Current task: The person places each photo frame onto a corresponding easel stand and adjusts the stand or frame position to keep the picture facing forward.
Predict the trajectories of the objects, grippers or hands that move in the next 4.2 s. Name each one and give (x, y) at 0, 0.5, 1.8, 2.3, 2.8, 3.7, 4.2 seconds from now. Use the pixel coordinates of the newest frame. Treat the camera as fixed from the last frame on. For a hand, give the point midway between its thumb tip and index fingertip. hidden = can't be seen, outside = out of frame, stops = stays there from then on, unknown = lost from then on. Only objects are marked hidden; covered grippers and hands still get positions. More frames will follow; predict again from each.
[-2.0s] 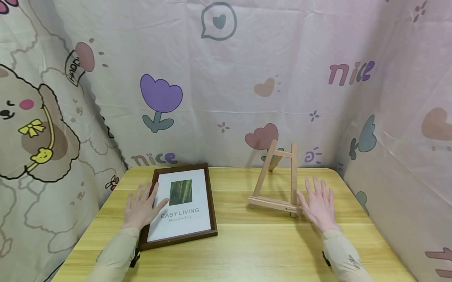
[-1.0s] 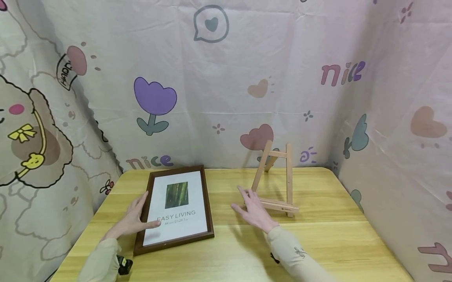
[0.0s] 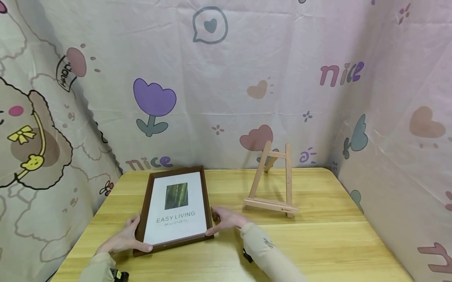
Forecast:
brown wooden photo frame: (175, 208) (175, 207) (177, 199) (178, 193) (178, 191) (180, 186) (184, 180)
left hand: (138, 231) (138, 233) (139, 229) (140, 225) (142, 222) (144, 219) (149, 215)
right hand: (203, 222) (203, 223) (204, 217) (206, 214) (207, 212) (210, 209) (215, 206)

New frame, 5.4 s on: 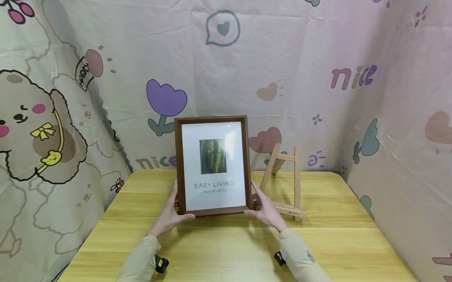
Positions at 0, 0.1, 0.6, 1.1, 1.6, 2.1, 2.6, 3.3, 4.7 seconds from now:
brown wooden photo frame: (213, 165) (216, 164) (227, 162) (241, 160) (257, 159) (270, 158) (280, 160) (284, 161) (285, 162)
left hand: (181, 199) (183, 198) (194, 194) (208, 191) (222, 187) (233, 187) (242, 187) (246, 187) (248, 190)
right hand: (243, 197) (246, 197) (258, 197) (272, 198) (286, 198) (295, 199) (303, 200) (305, 200) (305, 202)

